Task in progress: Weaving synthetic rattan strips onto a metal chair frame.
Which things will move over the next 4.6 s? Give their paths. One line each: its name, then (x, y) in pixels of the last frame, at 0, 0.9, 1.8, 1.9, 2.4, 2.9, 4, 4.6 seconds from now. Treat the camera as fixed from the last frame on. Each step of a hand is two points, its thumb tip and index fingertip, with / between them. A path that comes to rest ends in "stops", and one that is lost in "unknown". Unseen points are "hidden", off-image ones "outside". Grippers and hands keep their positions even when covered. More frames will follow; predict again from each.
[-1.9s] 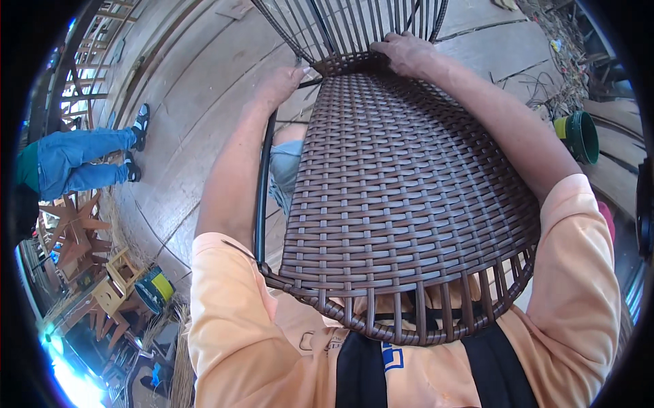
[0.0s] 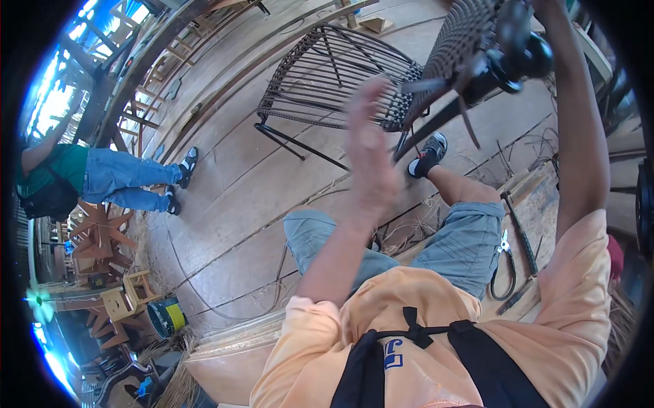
metal chair with brown woven rattan: hidden (399, 95) (361, 66) (366, 65) (372, 61) (358, 69) (376, 55) (379, 59)
long brown synthetic rattan strip: hidden (418, 124) (418, 124) (418, 124) (418, 124) (396, 92) (414, 93) (413, 103)
left hand: (365, 128)/(370, 91) (275, 155)/(291, 154) (282, 169)/(298, 164) (293, 168)/(287, 168) (379, 92)/(373, 73) (366, 40)/(372, 52) (390, 71)/(379, 68) (389, 86)/(387, 77)

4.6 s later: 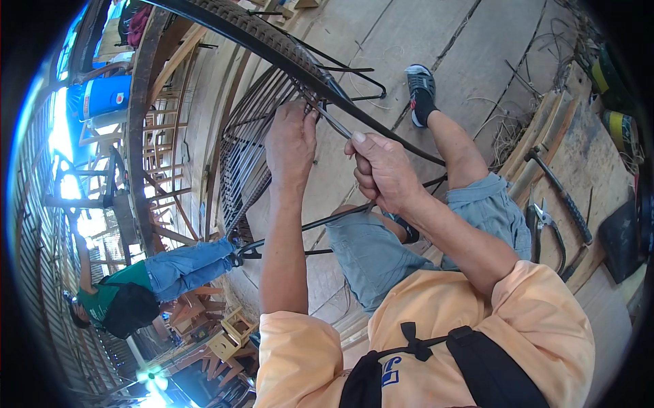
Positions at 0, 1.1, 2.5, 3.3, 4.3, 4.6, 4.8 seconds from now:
metal chair with brown woven rattan: (281, 94) (285, 92) (285, 89) (312, 114) (337, 123) stops
long brown synthetic rattan strip: (342, 130) (330, 125) (349, 137) (400, 165) (393, 189) (372, 172) (367, 173)
left hand: (313, 115)/(306, 105) (310, 122)/(298, 111) (327, 118)/(310, 114) (341, 168)/(327, 157) (355, 183)/(347, 171) (348, 180)/(348, 170) (344, 180)/(343, 173)
right hand: (358, 135)/(352, 153) (330, 122)/(331, 146) (354, 132)/(357, 159) (397, 149)/(395, 168) (375, 190)/(383, 210) (357, 198)/(366, 200) (356, 191)/(355, 190)

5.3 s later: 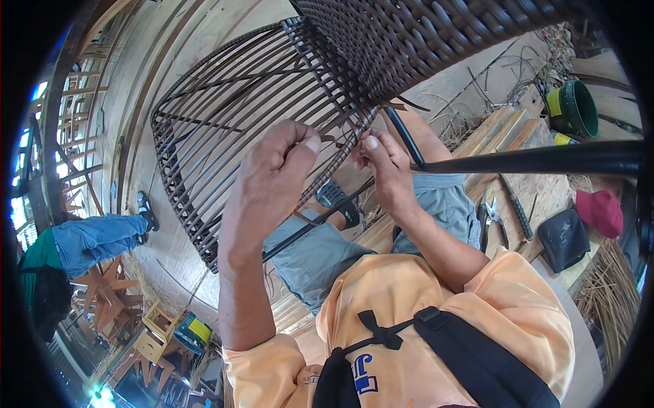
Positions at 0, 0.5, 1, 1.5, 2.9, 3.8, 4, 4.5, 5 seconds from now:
metal chair with brown woven rattan: (322, 97) (317, 91) (308, 89) (297, 83) (233, 19) (237, 28) (242, 37) (242, 37) (248, 29)
long brown synthetic rattan strip: (342, 138) (359, 141) (358, 138) (360, 141) (439, 81) (492, 120) (481, 172) (454, 245) (506, 187)
left hand: (310, 141)/(311, 146) (337, 136)/(336, 129) (347, 147)/(343, 154) (342, 140)/(346, 140) (246, 43)/(230, 13) (296, 36)/(296, 18) (336, 112)/(346, 93) (444, 275)/(455, 257) (271, 66)/(260, 49)
right hand: (358, 142)/(352, 138) (367, 156)/(364, 146) (362, 148)/(357, 144) (363, 143)/(368, 129) (529, 174)/(529, 170) (604, 231)/(603, 229) (593, 197)/(600, 191) (497, 170)/(489, 168) (454, 130)/(444, 109)

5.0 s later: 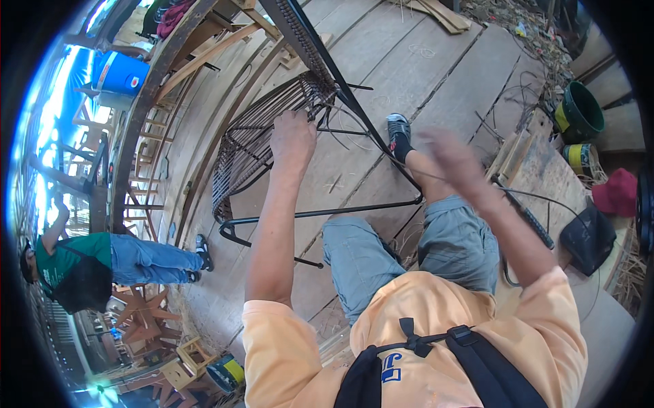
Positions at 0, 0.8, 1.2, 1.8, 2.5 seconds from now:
metal chair with brown woven rattan: (296, 102) (300, 93) (302, 91) (310, 94) (300, 110)
long brown synthetic rattan strip: (490, 184) (451, 173) (444, 171) (463, 176) (469, 181)
left hand: (312, 125)/(305, 115) (316, 115)/(312, 107) (320, 114)/(315, 106) (323, 118)/(317, 108) (272, 73)/(300, 91)
right hand: (438, 152)/(427, 138) (334, 124)/(334, 119) (339, 117)/(340, 124) (352, 102)/(348, 113) (346, 109)/(345, 117)

